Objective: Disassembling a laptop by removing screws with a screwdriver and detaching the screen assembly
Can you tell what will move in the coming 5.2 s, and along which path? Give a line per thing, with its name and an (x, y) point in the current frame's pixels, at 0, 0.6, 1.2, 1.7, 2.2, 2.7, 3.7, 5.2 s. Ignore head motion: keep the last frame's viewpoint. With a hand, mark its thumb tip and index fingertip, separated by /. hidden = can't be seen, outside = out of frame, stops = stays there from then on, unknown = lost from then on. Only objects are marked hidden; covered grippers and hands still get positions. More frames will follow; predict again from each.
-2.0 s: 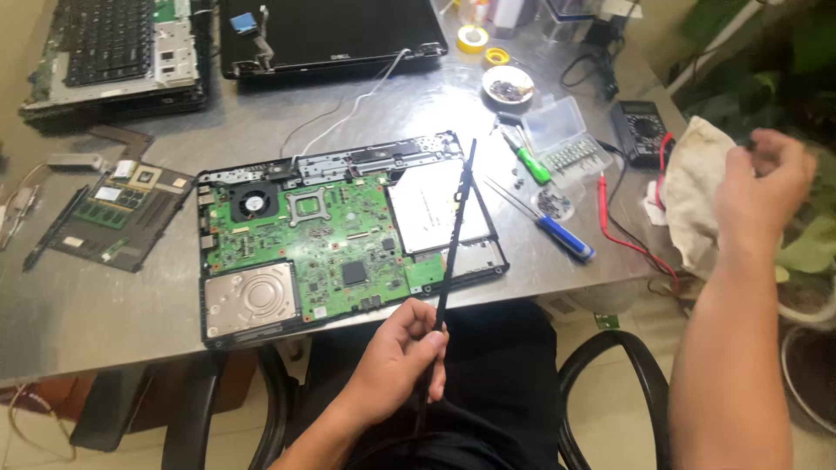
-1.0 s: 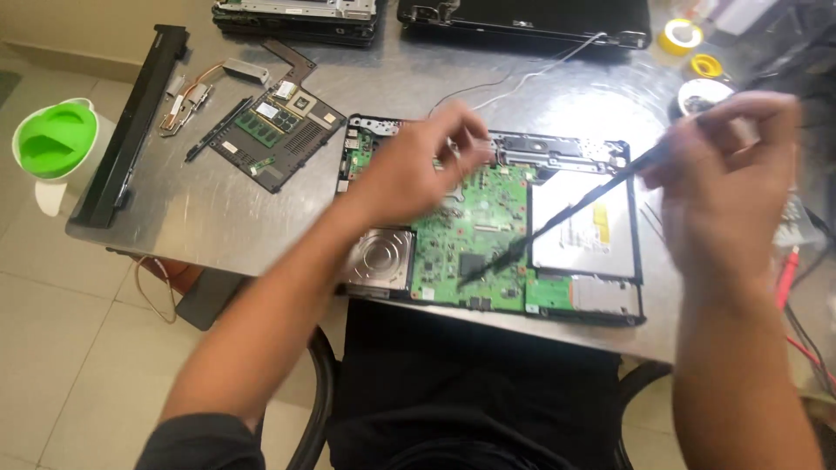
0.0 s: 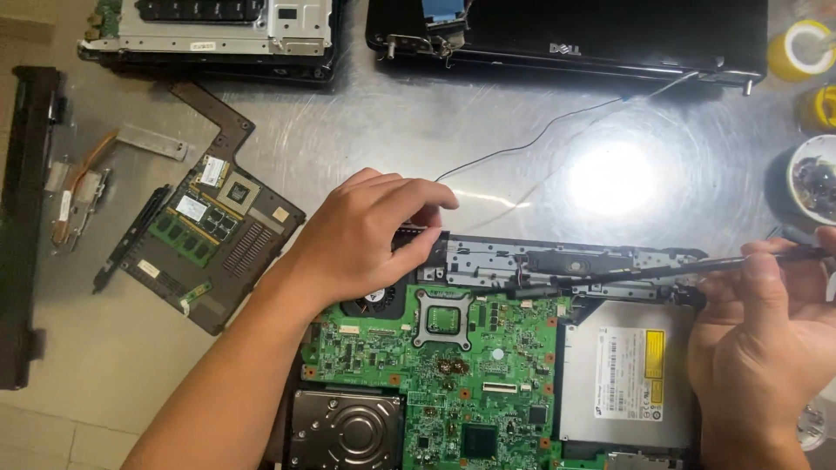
long black plastic trim strip: (712, 266) (695, 347) (459, 266) (495, 235) (492, 214) (489, 230) (539, 259) (409, 349)
black and white antenna wires: (542, 141) (491, 152) (521, 141) stops
left hand: (435, 228)/(450, 208) (352, 178)/(359, 160) (350, 193)/(345, 158) (319, 186)/(332, 165) (313, 204)/(332, 170) (312, 217)/(328, 179) (329, 225)/(351, 171) (296, 227)/(306, 161)
right hand: (758, 251)/(822, 237) (666, 255)/(661, 237) (513, 253)/(503, 209) (607, 233)/(613, 212) (684, 236)/(689, 227) (684, 231)/(665, 231) (729, 245)/(717, 222) (755, 194)/(749, 188)

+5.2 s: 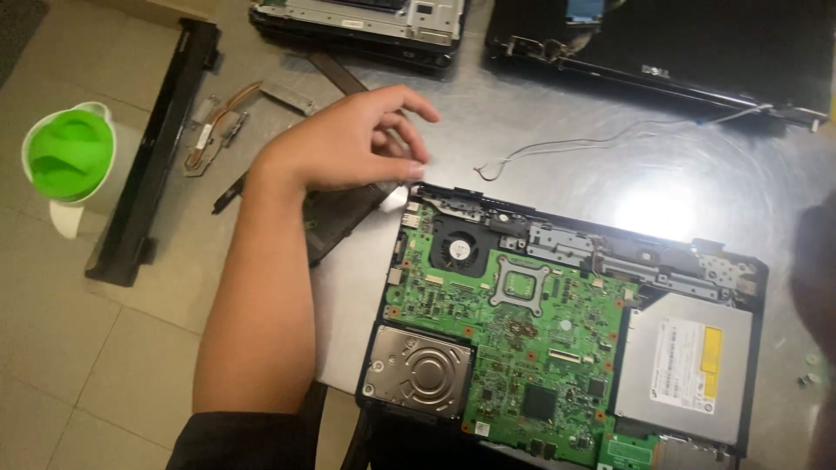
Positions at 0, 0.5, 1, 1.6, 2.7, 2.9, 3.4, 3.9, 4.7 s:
blue-handled screwdriver: hidden (611, 225) (607, 71) (437, 137) (434, 146) (434, 145) (433, 152) (435, 145) (431, 135)
left hand: (423, 173)/(439, 121) (476, 152)/(475, 140) (465, 161)/(455, 154) (403, 133)/(453, 129) (391, 138)/(461, 140) (396, 169)/(437, 146) (382, 148)/(442, 141) (398, 132)/(457, 135) (391, 134)/(457, 138)
right hand: (826, 206)/(821, 201) (503, 152)/(494, 136) (530, 102)/(500, 129) (421, 187)/(429, 185) (424, 196)/(425, 185) (421, 196)/(431, 172) (424, 194)/(432, 183) (429, 190)/(426, 184) (432, 189)/(429, 177)

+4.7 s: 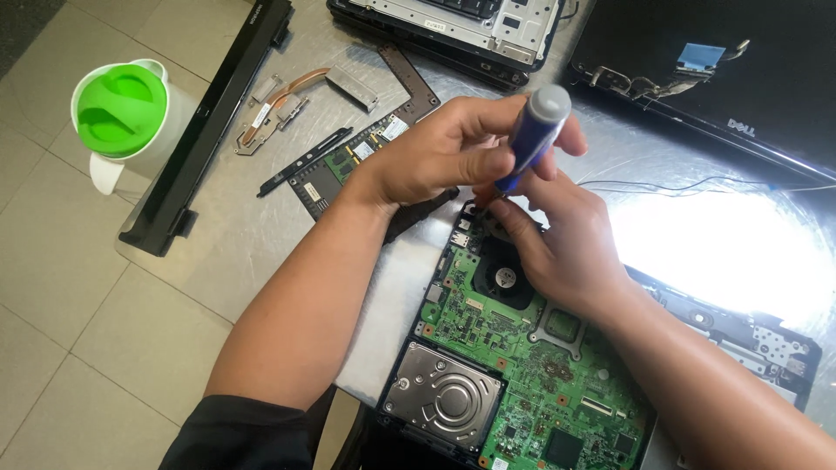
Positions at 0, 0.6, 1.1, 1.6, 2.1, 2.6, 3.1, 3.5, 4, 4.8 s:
blue-handled screwdriver: (522, 157) (523, 156) (526, 155) (525, 157) (524, 153) (597, 135) (835, 128) outside outside outside
left hand: (505, 156)/(556, 166) (506, 163)/(560, 167) (506, 152)/(563, 164) (510, 157)/(562, 165) (506, 154)/(560, 165) (518, 144)/(561, 123) (568, 218)/(599, 173) (586, 255)/(622, 200) (674, 344)/(694, 336) outside
right hand: (496, 207)/(494, 194) (490, 208)/(501, 196) (491, 206)/(494, 193) (488, 206)/(498, 194) (491, 204)/(495, 197) (528, 179)/(531, 167) (685, 163)/(705, 141) outside outside outside

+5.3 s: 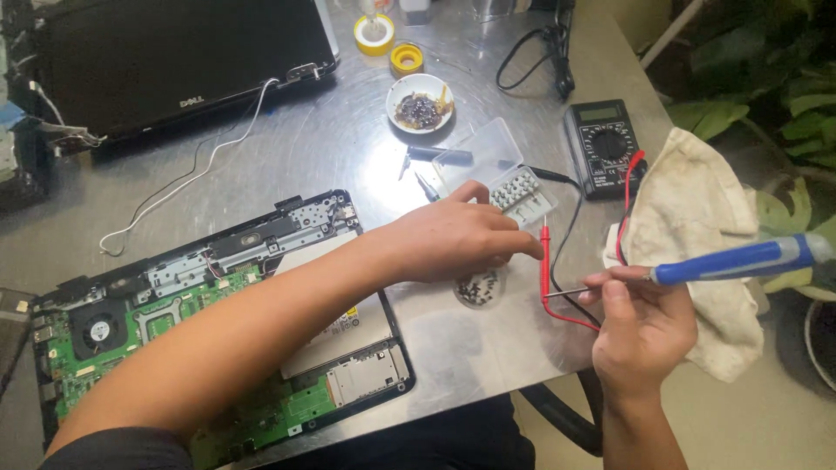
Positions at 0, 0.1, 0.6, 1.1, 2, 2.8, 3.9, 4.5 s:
long black plastic trim strip: (189, 244) (189, 244) (189, 244) (189, 244) (160, 261) (161, 257) (168, 256) (243, 192)
blue-handled screwdriver: (686, 272) (684, 269) (667, 269) (665, 260) (402, 159) (279, 176) (281, 217) (387, 169)
small clear round dish of screws: (478, 285) (476, 281) (364, 159) stops
left hand: (502, 260)/(536, 253) (500, 255)/(537, 242) (354, 128)/(383, 98) (350, 125)/(355, 89) outside (34, 323)/(26, 278) (30, 314)/(7, 277) (50, 322)/(35, 248)
right hand: (616, 280)/(617, 273) (617, 280)/(617, 272) (611, 281)/(615, 274) (609, 272)/(618, 273) (408, 194)/(419, 178) (290, 204)/(301, 199) (270, 238)/(307, 227) (385, 194)/(380, 183)

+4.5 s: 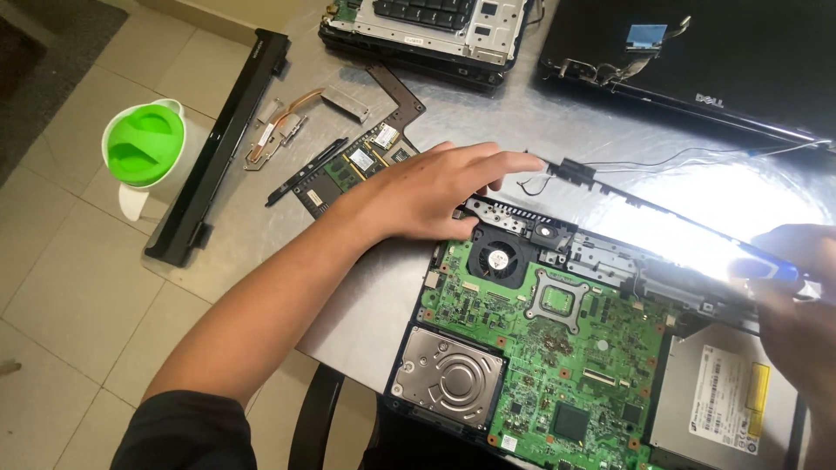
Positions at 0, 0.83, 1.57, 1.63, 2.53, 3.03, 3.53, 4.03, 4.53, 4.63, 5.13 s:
long black plastic trim strip: (686, 219) (638, 228) (632, 243) (635, 244) (639, 251) (628, 252) (624, 248) (525, 210) (525, 210) (522, 207) (584, 216)
blue-handled screwdriver: (777, 272) hidden (724, 282) (723, 281) (685, 283) (681, 290) (730, 301) (531, 231) (525, 223) (526, 215) (600, 181)
left hand: (463, 220)/(539, 167) (469, 195)/(531, 173) (480, 196)/(545, 204) (477, 199)/(545, 205) (480, 211)/(542, 183) (471, 186)/(512, 151) (461, 184)/(505, 148) (451, 191)/(499, 149) (458, 189)/(502, 150) (466, 189)/(504, 151) (480, 193)/(506, 154)

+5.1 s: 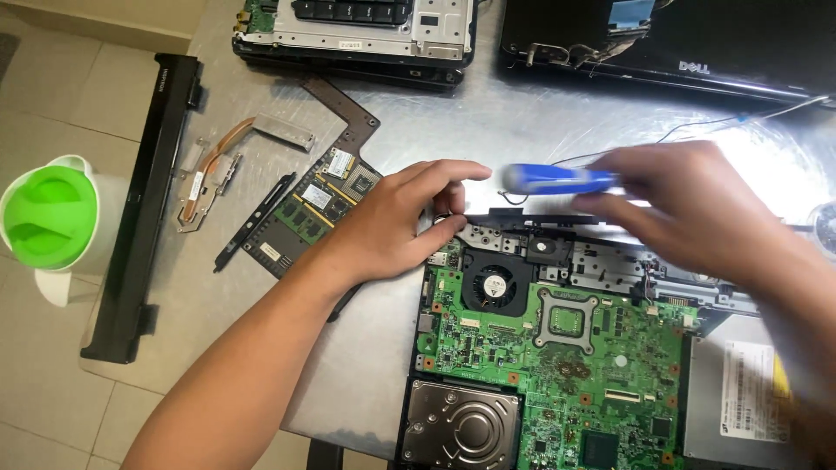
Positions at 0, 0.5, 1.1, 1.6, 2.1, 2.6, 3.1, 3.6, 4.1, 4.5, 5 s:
long black plastic trim strip: (575, 219) (640, 224) (630, 232) (663, 228) (640, 233) (517, 217) (604, 229) (535, 222) (543, 223) (545, 222) (705, 237)
blue-handled screwdriver: (588, 180) outside (806, 235) (735, 234) (657, 233) (572, 231) (768, 218) (683, 273) (672, 251) (670, 251) (680, 265)
left hand: (460, 221)/(483, 175) (464, 216)/(490, 181) (462, 219)/(485, 196) (472, 213)/(493, 209) (466, 212)/(491, 213) (468, 214)/(491, 212) (490, 249)/(493, 215) (497, 254)/(493, 215) (490, 255)/(493, 214) (493, 258)/(511, 204) (500, 254)/(508, 210)
right hand: (578, 206)/(589, 200) outside/(835, 212) (816, 265)/(812, 252) unknown

